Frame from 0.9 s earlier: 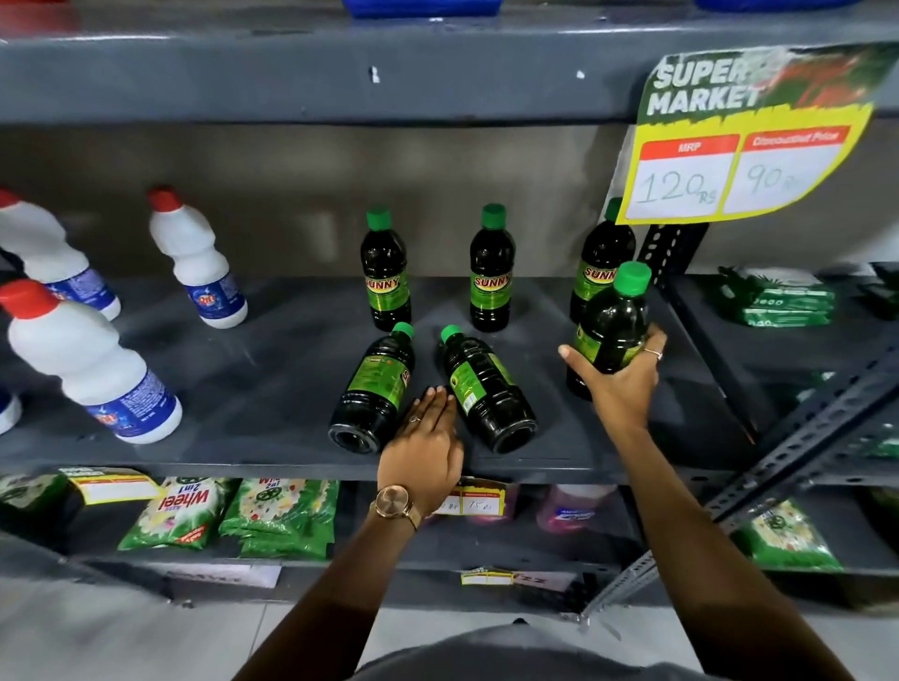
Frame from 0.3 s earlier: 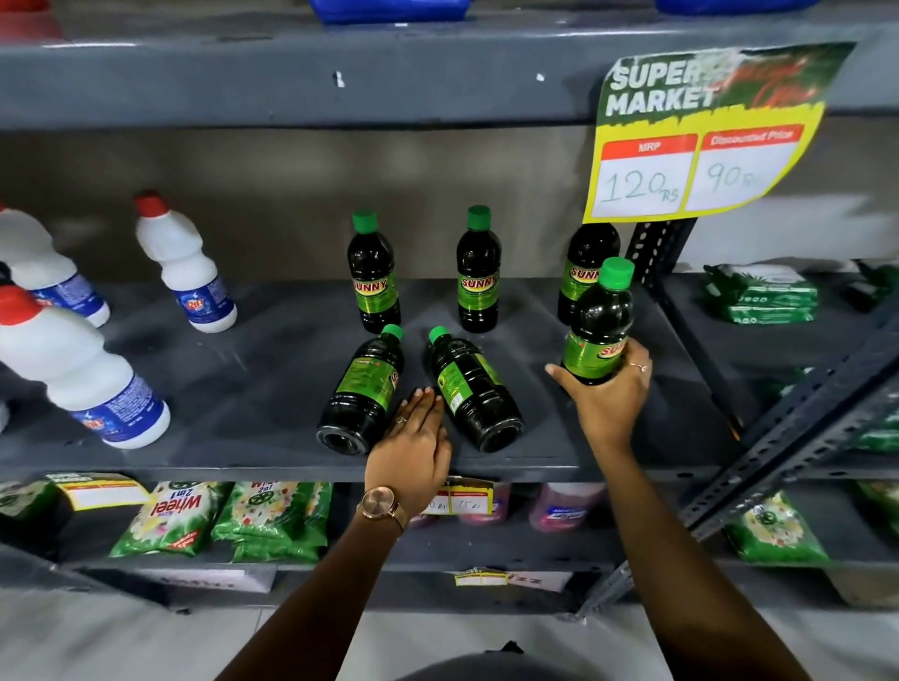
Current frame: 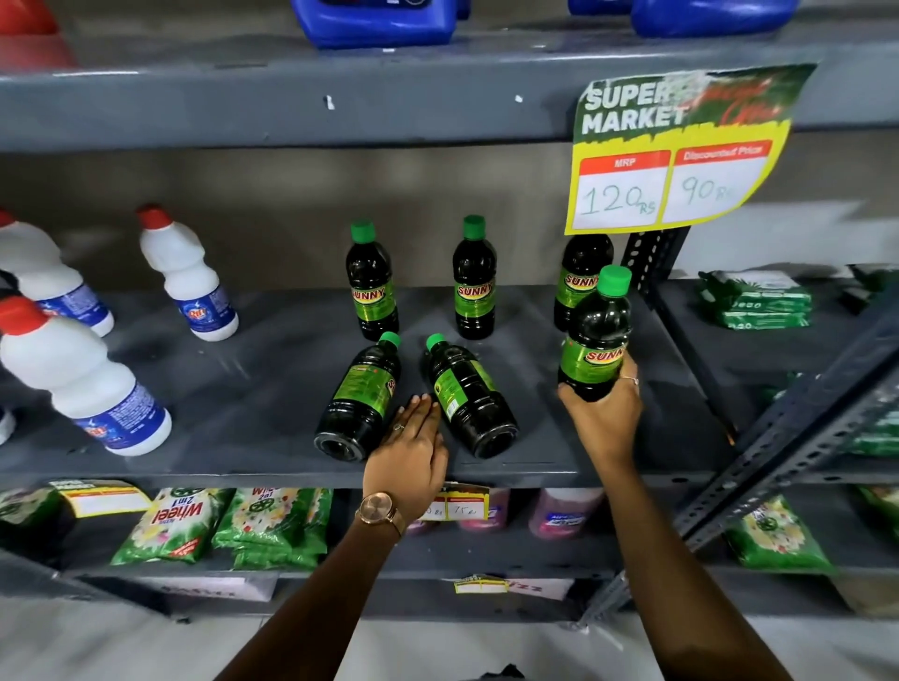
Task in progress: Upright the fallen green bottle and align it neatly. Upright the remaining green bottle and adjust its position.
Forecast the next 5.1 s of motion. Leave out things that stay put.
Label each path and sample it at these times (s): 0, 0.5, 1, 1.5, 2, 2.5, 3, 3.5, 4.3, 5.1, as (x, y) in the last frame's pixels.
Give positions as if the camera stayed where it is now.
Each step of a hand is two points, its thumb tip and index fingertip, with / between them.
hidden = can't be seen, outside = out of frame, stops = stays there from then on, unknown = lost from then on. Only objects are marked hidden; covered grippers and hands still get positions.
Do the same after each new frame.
dark Sunny bottle with green cap and label: (596, 341) (629, 406) (634, 411) (634, 407) stops
dark Sunny bottle with green cap and label: (469, 397) (469, 397) (469, 397) (469, 397) (469, 397) (462, 391) (485, 338) (491, 339) (487, 387) (485, 402)
left hand: (439, 436)/(434, 399) (438, 439)/(434, 403) (448, 452)/(440, 418) (418, 504)/(423, 448) (318, 418)/(325, 378) (315, 399)/(311, 369) (317, 399)/(316, 372) stops
right hand: (556, 382)/(607, 350) (581, 449)/(629, 420) (585, 453)/(654, 421) (584, 448)/(657, 417) (572, 450)/(656, 448) (431, 405)/(470, 402) (425, 358)/(501, 339) (438, 363)/(516, 346) (439, 420)/(492, 412) (412, 469)/(489, 461)

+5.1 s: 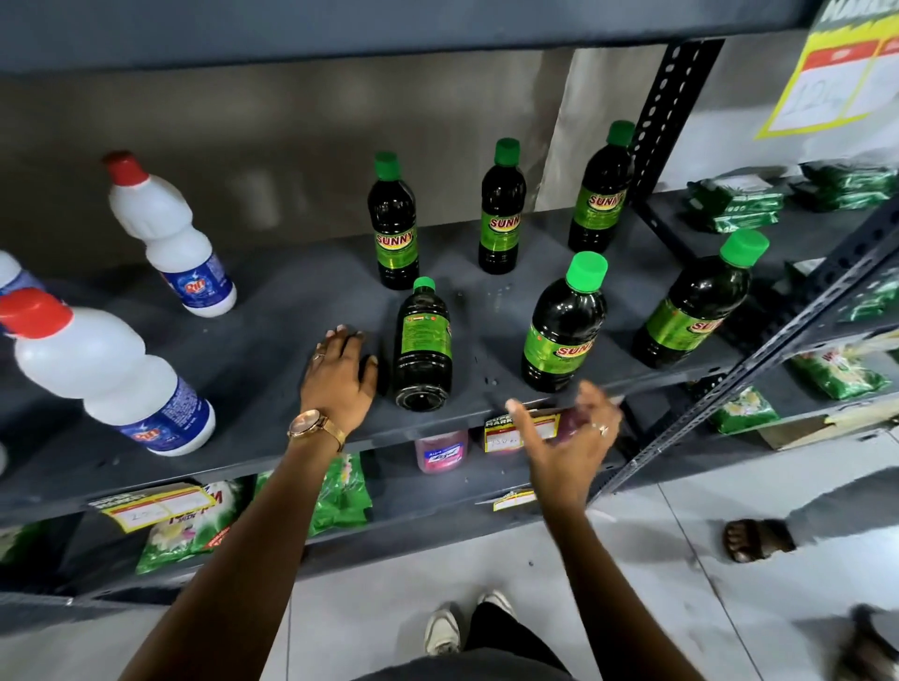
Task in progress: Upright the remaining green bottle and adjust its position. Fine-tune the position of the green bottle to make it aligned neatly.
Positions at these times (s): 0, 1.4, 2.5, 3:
dark Sunny bottle with green cap and label: (423, 345) (413, 289) (426, 354) (429, 354)
left hand: (368, 361)/(359, 337) (353, 357)/(332, 328) (349, 365)/(326, 335) (609, 411)/(534, 348)
right hand: (509, 405)/(572, 384) (370, 342)/(429, 305) (417, 434)/(445, 360) (652, 386)/(713, 343)

